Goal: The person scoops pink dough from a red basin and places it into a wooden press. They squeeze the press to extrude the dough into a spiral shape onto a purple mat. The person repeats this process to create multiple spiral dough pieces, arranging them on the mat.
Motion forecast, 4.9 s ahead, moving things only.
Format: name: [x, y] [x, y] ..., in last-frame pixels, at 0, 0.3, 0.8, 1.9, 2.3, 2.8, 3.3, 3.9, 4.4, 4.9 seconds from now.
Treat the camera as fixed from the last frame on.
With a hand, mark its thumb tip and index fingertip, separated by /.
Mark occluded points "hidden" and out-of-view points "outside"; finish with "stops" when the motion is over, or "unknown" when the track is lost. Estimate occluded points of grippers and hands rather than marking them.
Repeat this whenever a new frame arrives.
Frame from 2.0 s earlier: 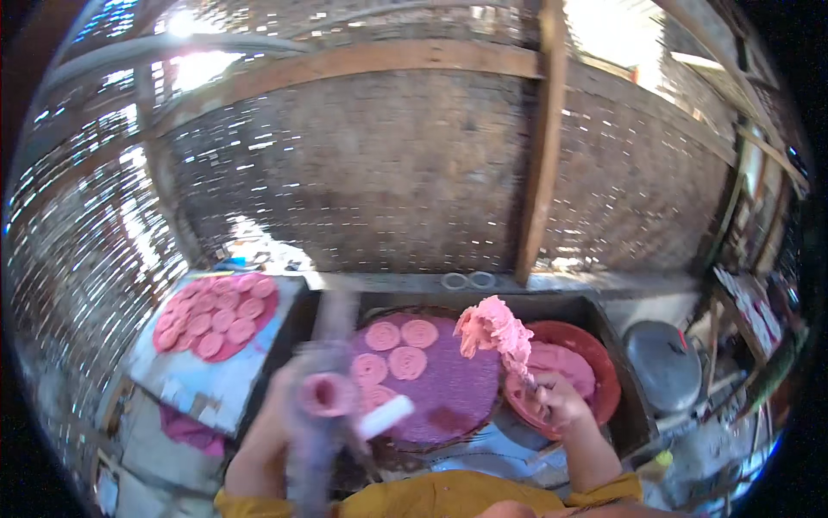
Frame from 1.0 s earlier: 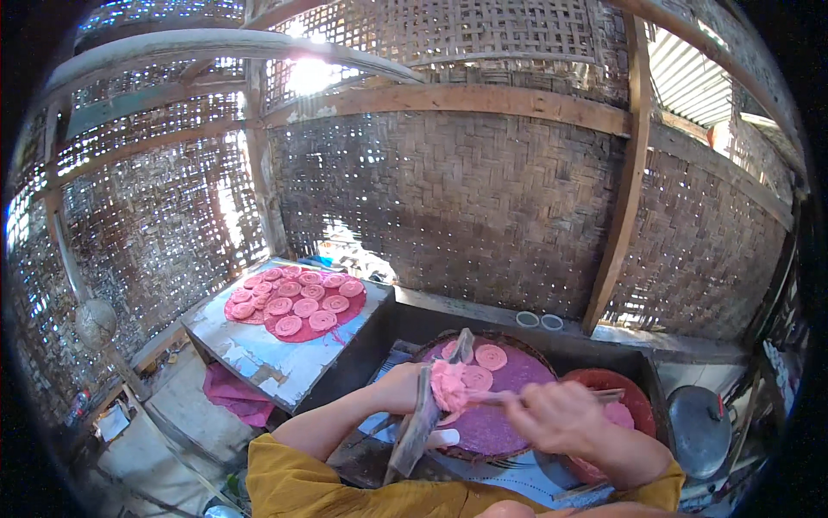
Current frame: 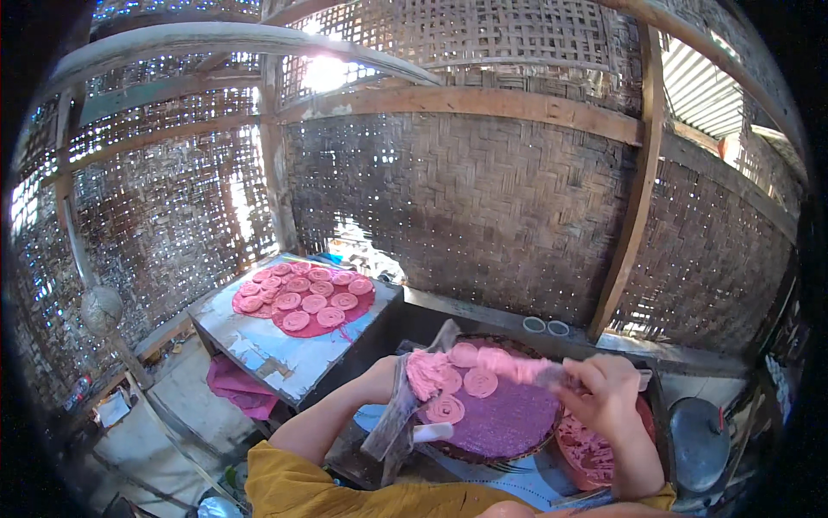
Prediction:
wooden press handle with brass dough cylinder: [408, 386] [403, 385] [424, 400] [502, 367] [521, 373] [544, 389] [527, 374] [472, 337] [465, 390] [476, 389]
wooden press handle with white plunger: [402, 438] [405, 438] [388, 455] [507, 421] [526, 425] [544, 433] [529, 436] [536, 415] [565, 378] [510, 384]
flat wooden dough spatula: [546, 374] [522, 397] [506, 395] [579, 403] [583, 398] [598, 380] [604, 389] hidden hidden hidden
left hand: [427, 396]/[429, 380] [427, 396]/[430, 372] [436, 415]/[430, 385] [515, 359]/[522, 339] [532, 375]/[540, 352] [554, 398]/[559, 375] [548, 362]/[550, 363] [506, 366]/[510, 346] [472, 417]/[490, 379] [484, 431]/[491, 410]
right hand: [556, 391]/[566, 369] [532, 410]/[543, 389] [512, 409]/[525, 392] [583, 419]/[596, 408] [585, 412]/[600, 401] [602, 398]/[618, 388] [606, 408]/[620, 399] [583, 432]/[565, 424] [550, 413]/[566, 356] [503, 447]/[520, 395]

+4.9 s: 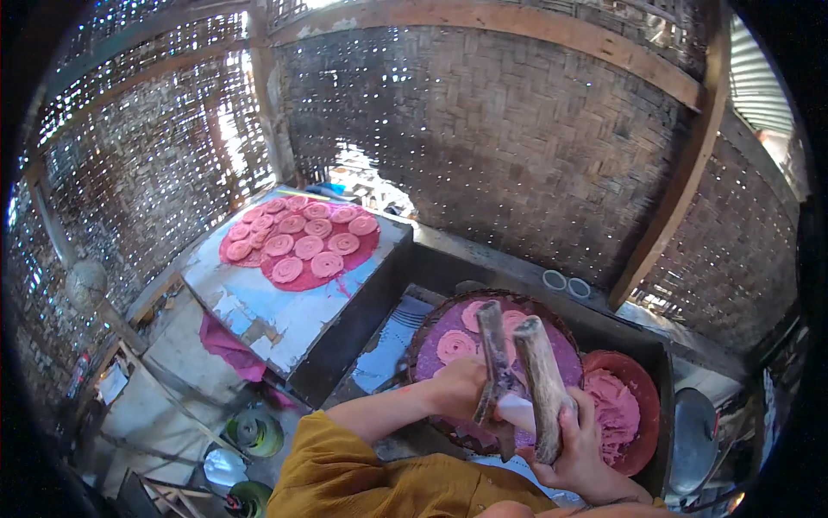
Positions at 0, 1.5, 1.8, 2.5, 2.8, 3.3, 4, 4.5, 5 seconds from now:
wooden press handle with brass dough cylinder: [494, 369] [494, 356] [557, 368] [537, 382] [519, 377] [514, 371] [530, 370] [518, 379] [543, 376]
wooden press handle with white plunger: [542, 386] [521, 320] [603, 374] [574, 358] [551, 361] [544, 356] [556, 357] [546, 370] [564, 364]
left hand: [499, 420]/[509, 395] [510, 368]/[517, 322] [541, 403]/[563, 365] [516, 279]/[534, 270] [475, 275]/[497, 285] [461, 268]/[483, 284] [465, 272]/[486, 292] [450, 278]/[474, 299] [504, 274]/[540, 283]
right hand: [520, 454]/[555, 411] [611, 414]/[610, 400] [599, 446]/[563, 405] [603, 401]/[563, 416] [578, 395]/[551, 406] [580, 411]/[558, 403] [600, 432]/[587, 413] [588, 456]/[578, 431] [579, 431]/[578, 407]

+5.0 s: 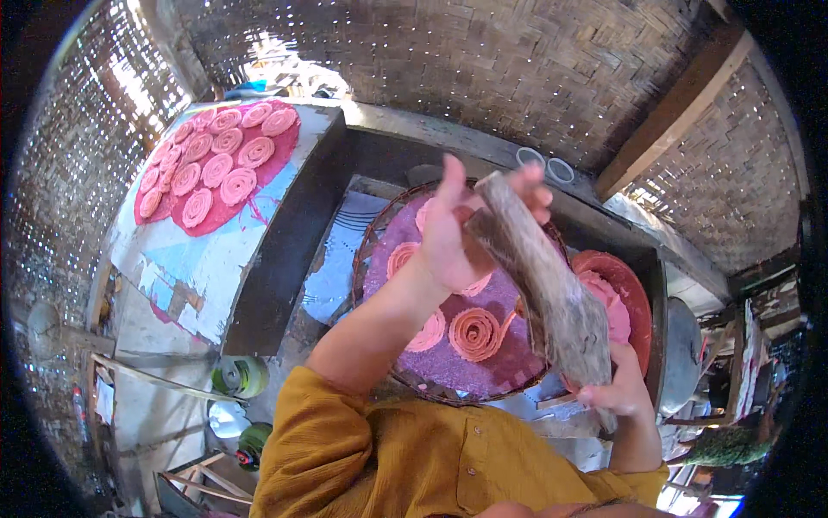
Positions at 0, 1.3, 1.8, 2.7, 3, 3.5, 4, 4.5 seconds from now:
wooden press handle with brass dough cylinder: [534, 324] [566, 303] [568, 345] [575, 351] [565, 355] hidden hidden hidden
wooden press handle with white plunger: [563, 308] [601, 304] [603, 330] [602, 338] [593, 345] [604, 328] [598, 364] [603, 363]
left hand: [470, 169]/[529, 184] [458, 315]/[446, 309] [512, 153]/[578, 164] [544, 208]/[556, 188] [536, 204]/[552, 180] [529, 172]/[550, 145] [549, 228]/[565, 205] [544, 191]/[592, 202]
right hand: [578, 397]/[575, 352] [602, 384]/[583, 354] [619, 364]/[578, 378] [617, 382]/[601, 383] [607, 393]/[595, 395] [615, 384]/[611, 374] [609, 413]/[601, 404] [607, 413]/[601, 405]

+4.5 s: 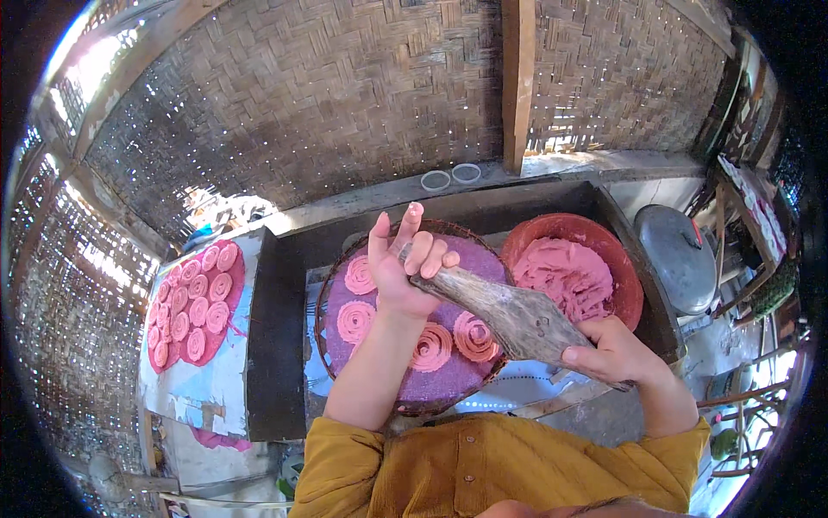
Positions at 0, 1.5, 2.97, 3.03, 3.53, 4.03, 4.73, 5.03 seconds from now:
wooden press handle with white plunger: [520, 319] [484, 299] [512, 297] [513, 299] [515, 297] [373, 341] [237, 430] [242, 435]
left hand: [384, 218]/[414, 203] [450, 310]/[456, 302] [480, 360]/[470, 321] [480, 362]/[468, 321] [482, 376]/[469, 322] [361, 306]/[359, 289] [251, 426]/[268, 396] [286, 431]/[272, 405]
right hand: [566, 358]/[571, 353] [523, 347]/[533, 330] [546, 346]/[550, 331] [546, 348]/[550, 331] [549, 347]/[552, 333] [496, 322]/[490, 303] [474, 398]/[478, 387] [469, 387]/[467, 379]

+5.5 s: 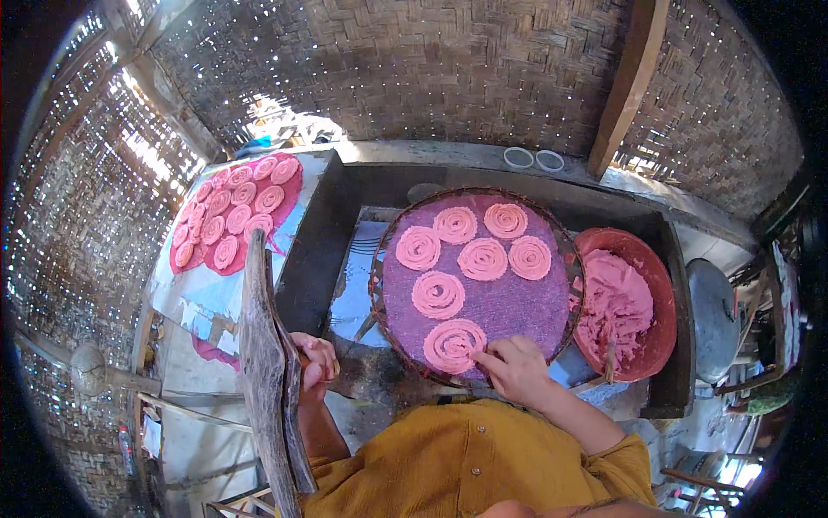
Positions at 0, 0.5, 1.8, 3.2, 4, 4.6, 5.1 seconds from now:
wooden press handle with brass dough cylinder: [294, 378] [296, 370] [388, 353] [363, 300] [199, 326] [201, 348] [408, 351]
wooden press handle with white plunger: [267, 365] [271, 360] [360, 335] [514, 291] [247, 294] [296, 335] [332, 363]
flat wooden dough spatula: [609, 356] [609, 356] [609, 356] hidden [650, 320] [644, 336] [563, 338]
large loose pink dough spiral: [454, 346] [455, 347] [611, 292] hidden hidden hidden hidden
left hand: [317, 375]/[312, 338] [320, 366]/[315, 332] [408, 345]/[405, 316] [351, 306]/[367, 274] [175, 335]/[174, 332] [180, 347]/[180, 314] [425, 377]/[428, 317]
right hand: [491, 370]/[479, 358] [492, 372]/[479, 360] [628, 290]/[637, 281] [603, 328]/[616, 314] [663, 329]/[664, 330] [660, 346]/[658, 341] [591, 365]/[562, 346]

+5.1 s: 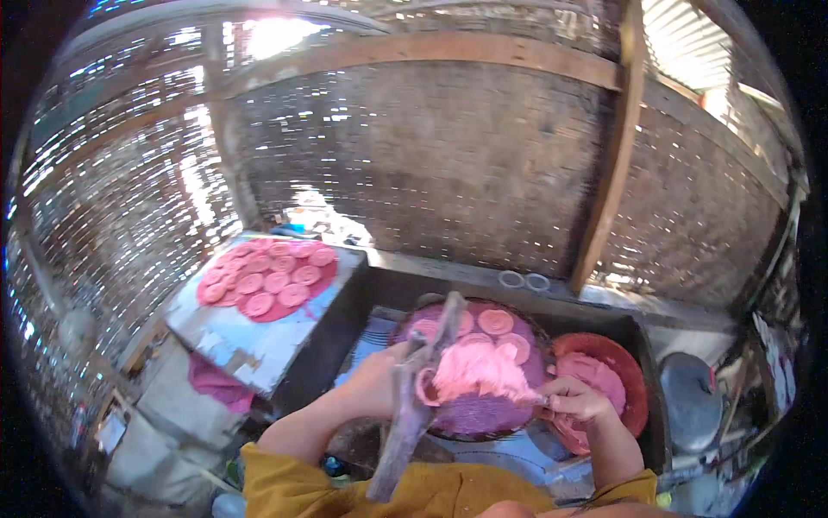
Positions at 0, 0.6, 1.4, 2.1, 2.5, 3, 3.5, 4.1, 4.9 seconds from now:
wooden press handle with brass dough cylinder: [414, 388] [397, 388] [407, 386] [399, 383] [407, 384] [445, 344] [481, 329] [476, 330] [426, 334]
wooden press handle with white plunger: [344, 404] [387, 434] [379, 441] [374, 442] [379, 439] [456, 399] [501, 390] [493, 384] [504, 391]
flat wooden dough spatula: [532, 398] [487, 403] [495, 397] [482, 381] [496, 385] [549, 333] [545, 357] [540, 358] hidden
left hand: [425, 408]/[431, 366] [417, 394]/[421, 361] [418, 392]/[418, 366] [414, 395]/[406, 359] [422, 394]/[422, 361] [430, 298]/[454, 299] [462, 290]/[483, 284] [474, 306]/[487, 295] [462, 343]/[470, 324]
right hand: [553, 404]/[530, 398] [473, 395]/[458, 390] [470, 394]/[463, 393] [500, 391]/[517, 368] [456, 402]/[460, 383] [554, 351]/[566, 333] [548, 363]/[566, 352] [543, 366]/[557, 356] [570, 390]/[513, 410]

